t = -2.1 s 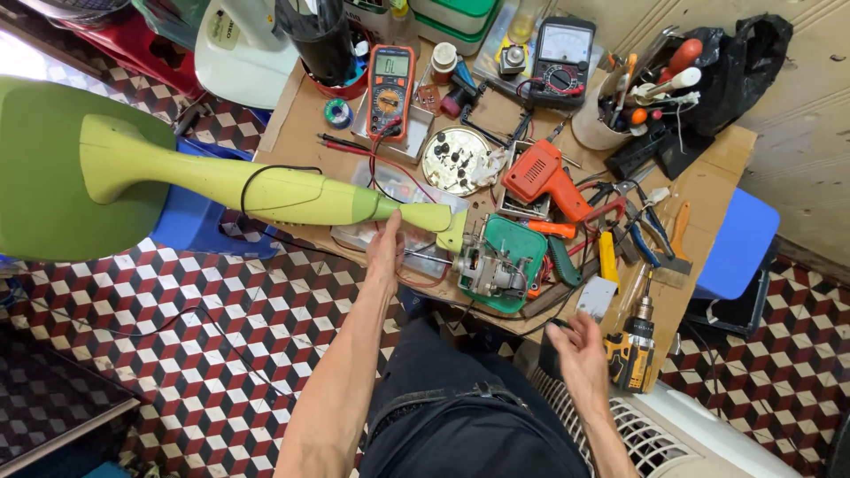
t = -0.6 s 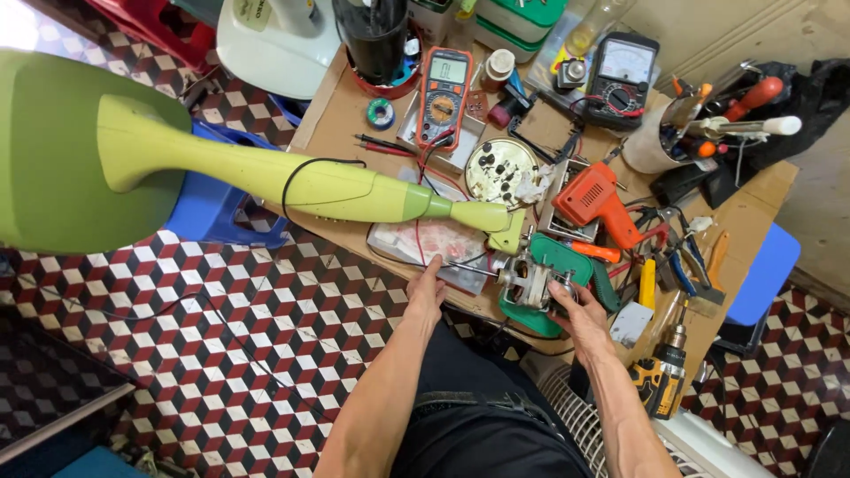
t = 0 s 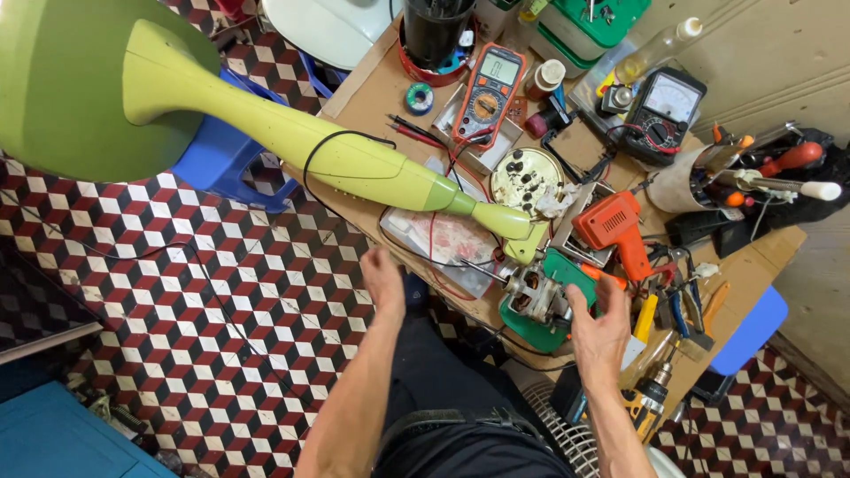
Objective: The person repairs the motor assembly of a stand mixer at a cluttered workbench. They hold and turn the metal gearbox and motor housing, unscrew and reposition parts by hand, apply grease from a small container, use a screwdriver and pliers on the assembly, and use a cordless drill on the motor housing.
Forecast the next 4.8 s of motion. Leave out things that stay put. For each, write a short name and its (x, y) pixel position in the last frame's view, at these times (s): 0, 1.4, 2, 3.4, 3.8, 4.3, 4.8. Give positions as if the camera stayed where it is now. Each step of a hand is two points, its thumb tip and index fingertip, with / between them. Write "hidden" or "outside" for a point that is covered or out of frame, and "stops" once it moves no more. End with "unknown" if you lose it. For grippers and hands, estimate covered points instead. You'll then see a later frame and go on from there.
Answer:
lime green appliance stand with base: (286, 135) (267, 135) (264, 139) (263, 128) (250, 126) (252, 126) (275, 116)
clear plastic parts box: (441, 242) (434, 244) (432, 247) (361, 225) (344, 215) (340, 216) (362, 208)
left hand: (381, 246)/(380, 247) (383, 247)/(376, 241) (392, 236)/(372, 233) (301, 237)/(310, 242) (280, 208)/(288, 217) (287, 215)/(275, 229) (495, 280)/(488, 270)
right hand: (572, 289)/(600, 277) (473, 226)/(478, 194) (477, 226)/(484, 194) (476, 218)/(486, 190) (489, 226)/(500, 197) (491, 225)/(501, 191) (626, 265)/(647, 249)

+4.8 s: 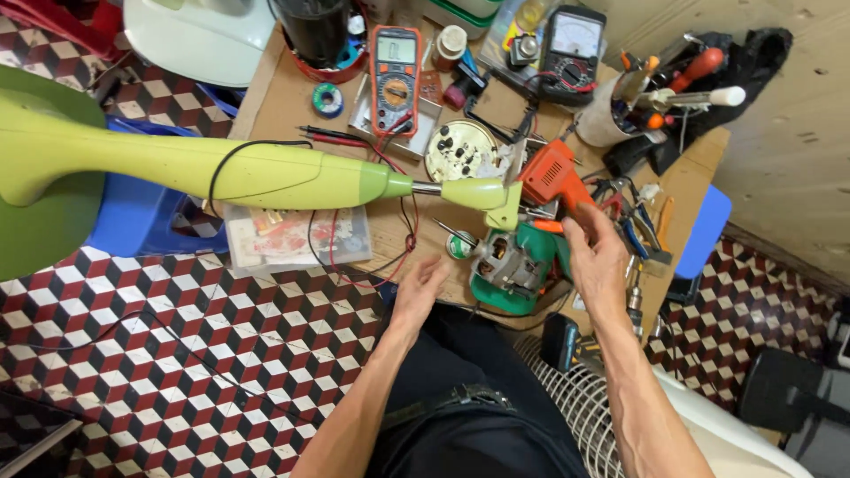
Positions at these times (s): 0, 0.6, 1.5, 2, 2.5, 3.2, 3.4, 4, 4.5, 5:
small round green-labelled tin: (460, 244) (460, 244) (435, 246) (524, 253) (534, 150) (497, 104) stops
round cream lid holding screws: (461, 154) (461, 154) (461, 154) (461, 154) (461, 154) (461, 154) (451, 168) (437, 213) (443, 228) (443, 228)
left hand: (446, 268)/(439, 258) (505, 274)/(477, 259) (450, 247)/(435, 223) (558, 263)/(560, 216) (402, 212)/(410, 238) (427, 192)/(423, 186) (427, 183)/(425, 198) (427, 239)/(423, 246) (452, 251)/(449, 257) (494, 241)/(462, 237)
right hand: (560, 224)/(576, 202) (553, 289)/(552, 275) (544, 288)/(555, 278) (576, 252)/(561, 237) (555, 140)/(560, 137) (520, 118)/(520, 118) (545, 193)/(542, 189) (583, 300)/(579, 297) (584, 305)/(581, 299) (567, 294)/(561, 291)

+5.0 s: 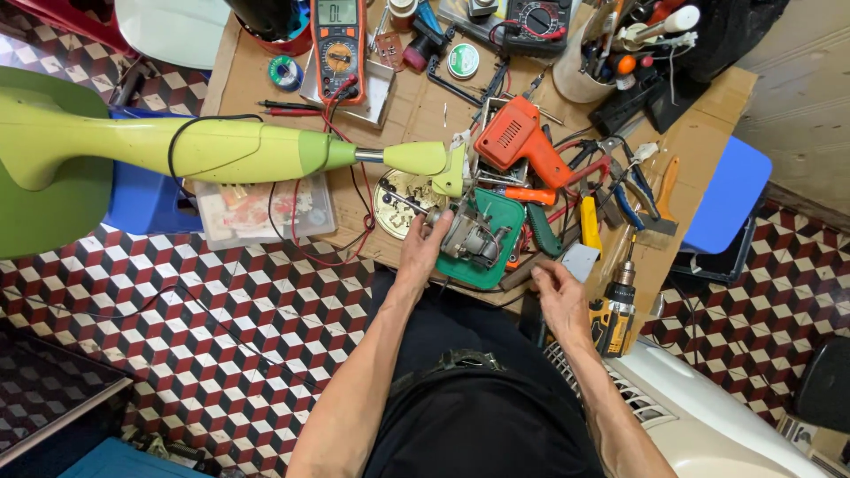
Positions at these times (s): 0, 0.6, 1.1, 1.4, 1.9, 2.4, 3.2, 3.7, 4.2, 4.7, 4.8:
metal motor housing with shaft: (469, 235) (464, 240) (457, 232) (456, 230) (453, 227) (456, 235) (478, 228) (482, 238) (473, 250) (466, 246) (466, 245)
yellow and black cordless drill: (611, 320) (611, 320) (611, 320) (611, 320) (611, 320) (611, 320) (593, 314) (651, 341) (692, 364) (591, 325) (591, 324)
left hand: (447, 215)/(427, 213) (416, 206)/(433, 216) (419, 212)/(440, 220) (416, 220)/(422, 220) (470, 231)/(432, 201) (464, 224)/(433, 206) (487, 219)/(437, 208) (474, 210)/(462, 209) (453, 212)/(450, 209) (447, 205)/(445, 209) (446, 205)/(444, 209)
right hand: (537, 270)/(537, 266) (476, 266)/(506, 230) (448, 245)/(486, 208) (446, 246)/(484, 210) (451, 244)/(481, 204) (550, 252)/(559, 235) (570, 303)/(566, 314) (609, 334)/(622, 338) (653, 359)/(662, 322) (552, 333)/(558, 318) (551, 334)/(559, 319)

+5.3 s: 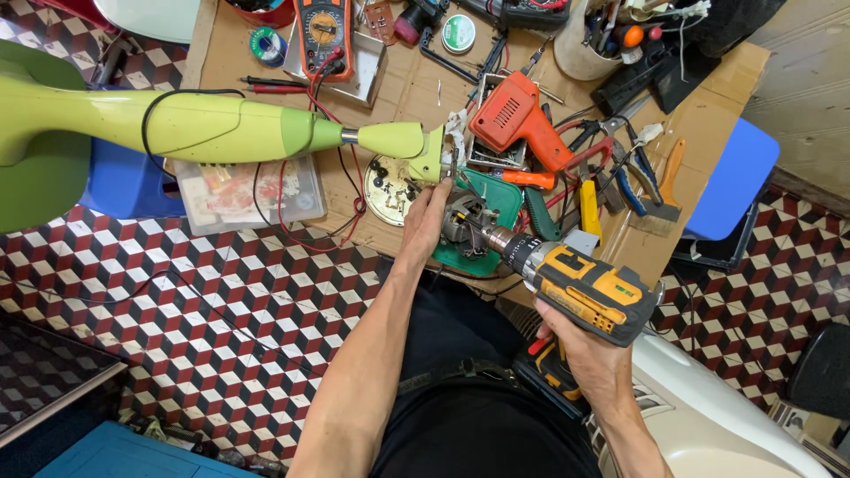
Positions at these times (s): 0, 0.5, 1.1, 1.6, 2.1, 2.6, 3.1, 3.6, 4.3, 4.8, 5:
yellow and black cordless drill: (582, 295) (578, 294) (562, 297) (554, 297) (554, 297) (555, 290) (545, 281) (556, 270) (703, 323) (687, 304) (667, 288)
left hand: (446, 180)/(448, 188) (446, 181)/(448, 187) (447, 182)/(452, 186) (443, 184)/(447, 185) (444, 185)/(448, 187) (442, 186)/(443, 188) (440, 184)/(445, 188) (439, 184)/(443, 187) (438, 183)/(442, 186) (421, 181)/(431, 188) (417, 178)/(424, 185)
right hand: (541, 305)/(545, 290) (538, 303)/(544, 287) (523, 315)/(524, 300) (516, 306)/(513, 290) (520, 311)/(518, 292) (522, 303)/(521, 283) (524, 299)/(523, 283) (532, 290)/(529, 290) (662, 324)/(662, 298) (624, 293)/(625, 277) (611, 271)/(609, 257)

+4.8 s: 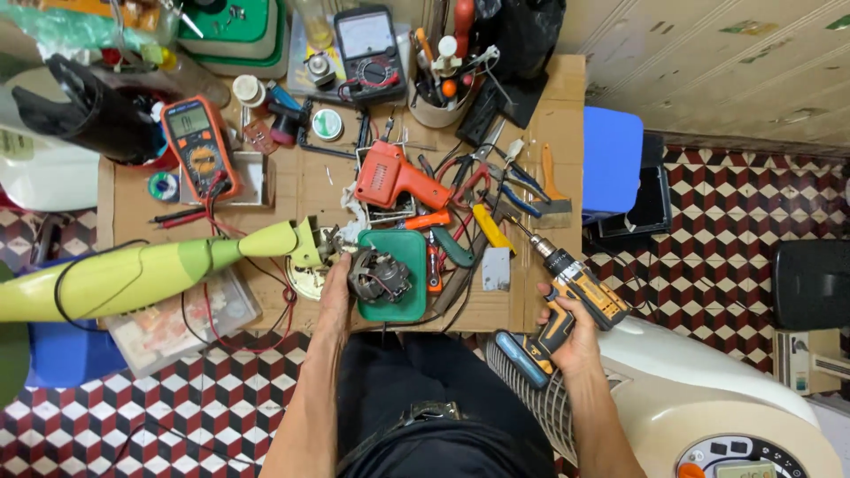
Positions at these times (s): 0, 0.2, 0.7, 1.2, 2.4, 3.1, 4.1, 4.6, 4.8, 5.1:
metal motor housing with shaft: (377, 278) (374, 278) (375, 277) (386, 277) (359, 279) stops
yellow and black cordless drill: (574, 300) (555, 290) (535, 276) (543, 277) stops
orange-handled screwdriver: (426, 220) (426, 220) (426, 220) (429, 222) (504, 258) (451, 317) (400, 216) (457, 161) (440, 151) (440, 151)
left hand: (343, 256)/(359, 259) (340, 255)/(353, 258) (339, 255)/(354, 259) (351, 257)/(366, 261) (331, 279)/(331, 271) (444, 258)/(474, 266) (382, 183)/(383, 180) (393, 179)/(377, 159) (325, 192)/(320, 177) (307, 229)/(301, 214)
right hand: (557, 299)/(555, 284) (544, 281)/(540, 269) (521, 288)/(524, 303) (453, 230)/(448, 207) (520, 279)/(524, 270) (512, 254)/(487, 259) (480, 213)/(473, 210) (478, 161)/(471, 168) (472, 193)/(469, 200) (442, 286)/(448, 290)

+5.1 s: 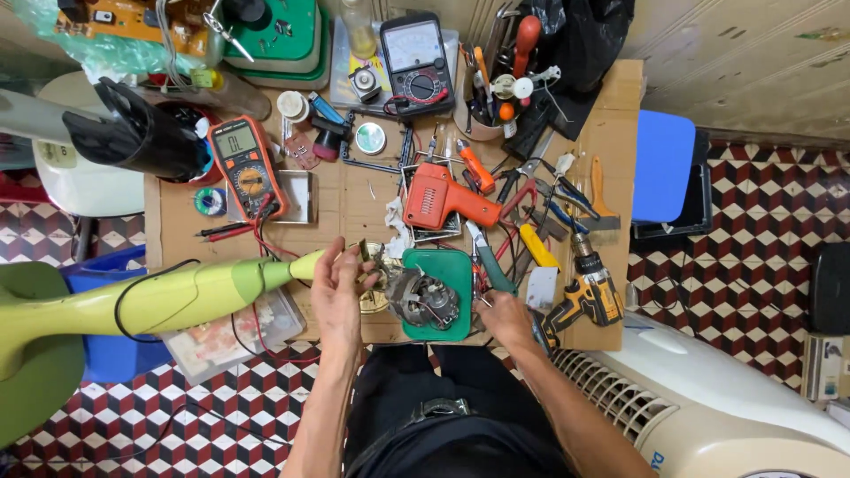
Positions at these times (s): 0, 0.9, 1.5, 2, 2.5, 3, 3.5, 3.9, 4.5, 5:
orange-handled screwdriver with side socket: (478, 283) (518, 306) (372, 318) (354, 294) (359, 292) (388, 295) (464, 307) (465, 306) (495, 325) (517, 331)
thin metal screwdriver shaft: hidden hidden (466, 314) (396, 316) (378, 328) (448, 347) (511, 364) (523, 337) (545, 288) (556, 297)
left hand: (351, 259)/(343, 242) (417, 309)/(414, 288) (363, 323)/(381, 305) (335, 306)/(354, 277) (351, 307)/(356, 277) (396, 308)/(402, 285) (461, 333)/(463, 292) (436, 308)/(442, 302) (456, 312)/(469, 306) (384, 328)/(397, 329)
right hand: (477, 302)/(482, 304) (537, 319)/(532, 334) (476, 319)/(467, 314) (404, 317)/(406, 305) (370, 334)/(375, 323) (402, 347)/(406, 331) (492, 290)/(477, 300) (509, 299)/(487, 293) (495, 294)/(486, 331) (499, 319)/(487, 310)

